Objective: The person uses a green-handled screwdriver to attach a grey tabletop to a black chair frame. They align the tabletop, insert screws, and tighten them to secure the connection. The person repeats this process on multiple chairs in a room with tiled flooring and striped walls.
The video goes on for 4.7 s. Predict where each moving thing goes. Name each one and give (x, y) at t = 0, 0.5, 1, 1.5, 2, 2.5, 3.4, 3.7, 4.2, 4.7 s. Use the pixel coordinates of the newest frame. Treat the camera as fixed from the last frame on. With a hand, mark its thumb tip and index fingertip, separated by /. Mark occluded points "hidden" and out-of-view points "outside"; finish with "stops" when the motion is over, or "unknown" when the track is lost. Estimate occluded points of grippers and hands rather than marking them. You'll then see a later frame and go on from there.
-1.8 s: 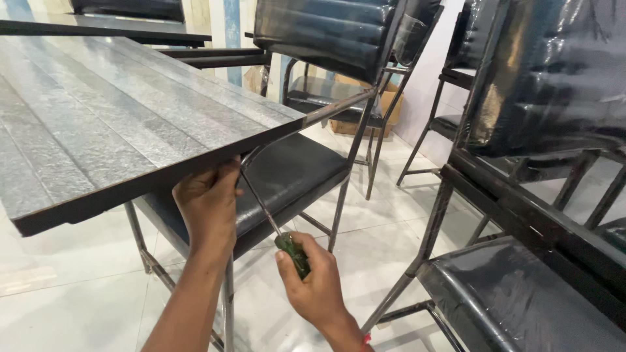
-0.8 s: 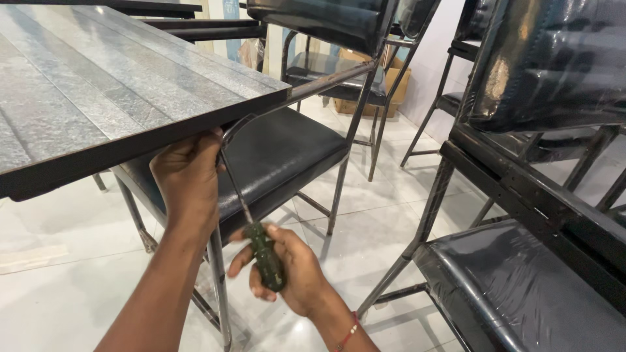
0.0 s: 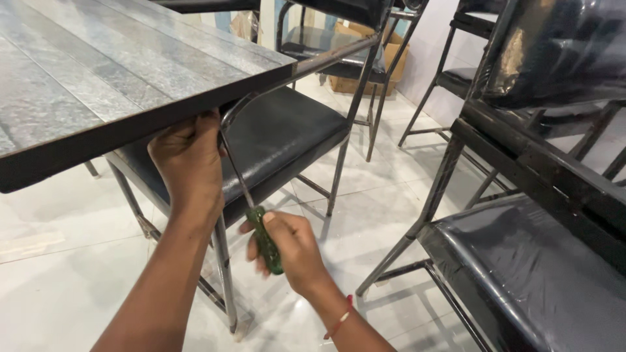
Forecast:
green-handled screwdriver: (250, 205) (255, 215) (262, 202) (266, 195) (264, 206) (274, 189) (270, 202) (312, 201) (197, 224) (306, 140)
grey striped tabletop: (103, 64) (118, 72) (147, 62) (178, 61) (195, 68) (227, 54) (247, 66) (238, 68) (228, 83) (234, 99)
left hand: (212, 109)/(222, 120) (212, 114)/(222, 129) (215, 112)/(223, 122) (221, 105)/(231, 120) (231, 103)/(237, 114) (202, 99)/(209, 97) (254, 124)/(259, 120) (260, 131)/(262, 157) (320, 144)/(283, 144) (299, 149)/(316, 140)
right hand: (268, 214)/(244, 230) (279, 225)/(243, 246) (257, 225)/(279, 222) (267, 222)/(283, 211) (284, 219)/(260, 233) (282, 217)/(298, 205) (260, 245)/(270, 231) (289, 234)/(296, 232) (246, 202)/(236, 181) (308, 201)/(301, 160)

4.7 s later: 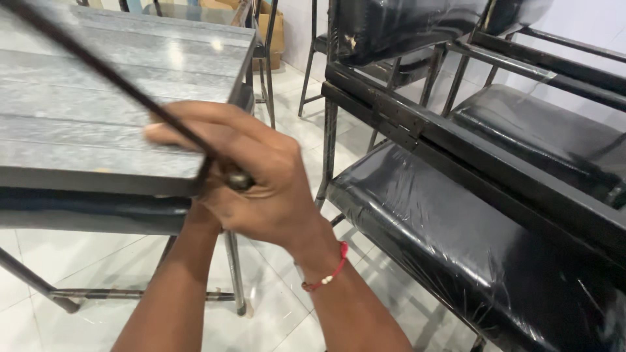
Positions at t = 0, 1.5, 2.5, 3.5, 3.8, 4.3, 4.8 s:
green-handled screwdriver: (166, 119) (112, 58) (145, 129) outside outside outside outside
grey striped tabletop: (98, 93) (57, 97) outside outside outside outside outside
left hand: (196, 132)/(207, 118) (36, 86)/(15, 99) (51, 110)/(48, 136) outside outside outside outside
right hand: (193, 179)/(164, 140) (132, 109)/(203, 133) (146, 160)/(172, 150) outside/(10, 135) outside outside outside

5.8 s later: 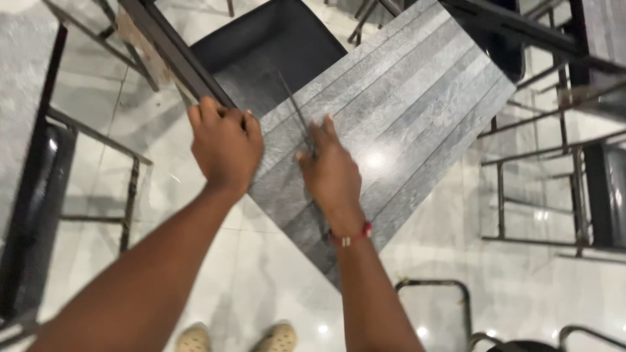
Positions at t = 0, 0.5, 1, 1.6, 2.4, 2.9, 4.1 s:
green-handled screwdriver: (302, 123) (287, 136) (249, 153) (256, 163) (301, 177) (271, 170) (242, 135)
grey striped tabletop: (381, 132) (364, 112) (326, 115) (304, 131) (282, 114) (285, 97) (290, 83)
left hand: (251, 115)/(243, 123) (271, 94)/(271, 95) (253, 73)/(249, 76) (222, 65)/(234, 51) (238, 91)/(240, 63) (286, 43)/(272, 11) (284, 38)/(276, 26)
right hand: (294, 152)/(310, 119) (268, 159)/(296, 133) (273, 181)/(271, 140) (270, 178)/(267, 175) (293, 163)/(299, 162) (285, 163)/(285, 161) (245, 142)/(250, 140)

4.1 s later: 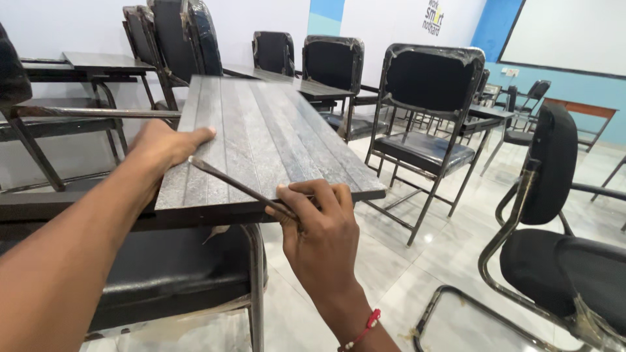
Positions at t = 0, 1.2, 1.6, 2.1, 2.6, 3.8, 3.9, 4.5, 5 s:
green-handled screwdriver: (262, 199) (273, 202) (289, 194) (311, 181) (330, 164) (320, 272) (317, 279) (291, 270) (290, 264)
grey striped tabletop: (259, 137) (262, 144) (252, 152) (257, 161) (258, 151) (270, 134) (266, 132) (251, 130) (251, 130)
left hand: (211, 137)/(186, 149) (205, 133)/(168, 131) (218, 155)/(205, 142) (209, 193)/(198, 155) (256, 189)/(221, 166) (240, 182)/(207, 159) (243, 183)/(206, 162) (229, 185)/(194, 165) (229, 187)/(198, 164)
right hand: (271, 208)/(279, 190) (298, 192)/(296, 176) (300, 191)/(318, 168) (314, 179)/(326, 169) (320, 180)/(336, 149) (303, 265)/(297, 260) (305, 278)/(300, 261) (288, 253)/(279, 232) (293, 249)/(282, 228)

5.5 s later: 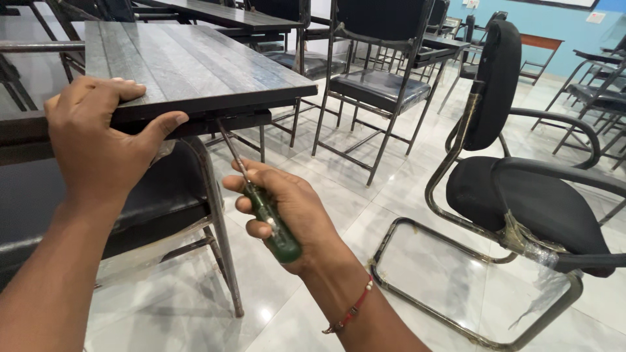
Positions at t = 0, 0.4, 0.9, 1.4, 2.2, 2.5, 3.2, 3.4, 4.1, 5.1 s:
green-handled screwdriver: (252, 192) (247, 190) (246, 188) (257, 180) (227, 179) (221, 180) (255, 181) (255, 174) (249, 186) (248, 191)
grey striped tabletop: (181, 61) (194, 77) stops
left hand: (174, 129)/(137, 105) (170, 130)/(128, 115) (230, 121)/(225, 138) (231, 124)/(226, 135) (210, 123)/(217, 125) (205, 126)/(216, 124) (213, 129)/(224, 125) (212, 130)/(222, 123) (207, 128)/(217, 123) (206, 134)/(220, 125)
right hand: (257, 172)/(237, 165) (245, 163)/(230, 163) (237, 157)/(221, 155) (273, 176)/(246, 185) (205, 204)/(225, 178) (191, 205)/(228, 167) (274, 181)/(248, 186) (260, 184)/(243, 192) (264, 179)/(238, 186) (259, 193)/(238, 205)

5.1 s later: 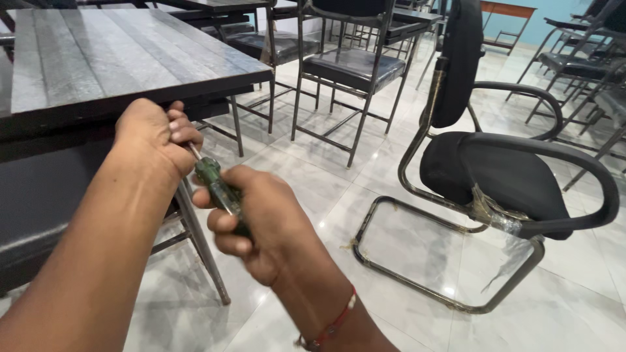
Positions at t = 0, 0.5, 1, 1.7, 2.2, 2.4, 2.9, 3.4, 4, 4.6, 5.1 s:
green-handled screwdriver: (208, 173) (203, 171) (210, 173) (205, 176) (201, 179) (208, 177) (203, 159) (206, 177) (202, 174) (209, 168) (208, 173)
left hand: (163, 117)/(177, 106) (176, 116)/(188, 104) (171, 114)/(188, 102) (180, 106)/(182, 101) (176, 114)/(182, 101) (175, 112)/(179, 100) (170, 114)/(179, 108) (175, 118)/(177, 107) (171, 112)/(180, 99) (169, 109)/(174, 103) (166, 109)/(179, 99)
right hand: (220, 174)/(199, 189) (210, 179)/(202, 183) (217, 188)/(217, 189) (214, 173)/(190, 178) (194, 183)/(208, 185) (226, 174)/(201, 184) (216, 200)/(214, 161) (209, 176)/(195, 190) (221, 169)/(192, 180) (224, 160)/(203, 166) (210, 177)/(221, 165)

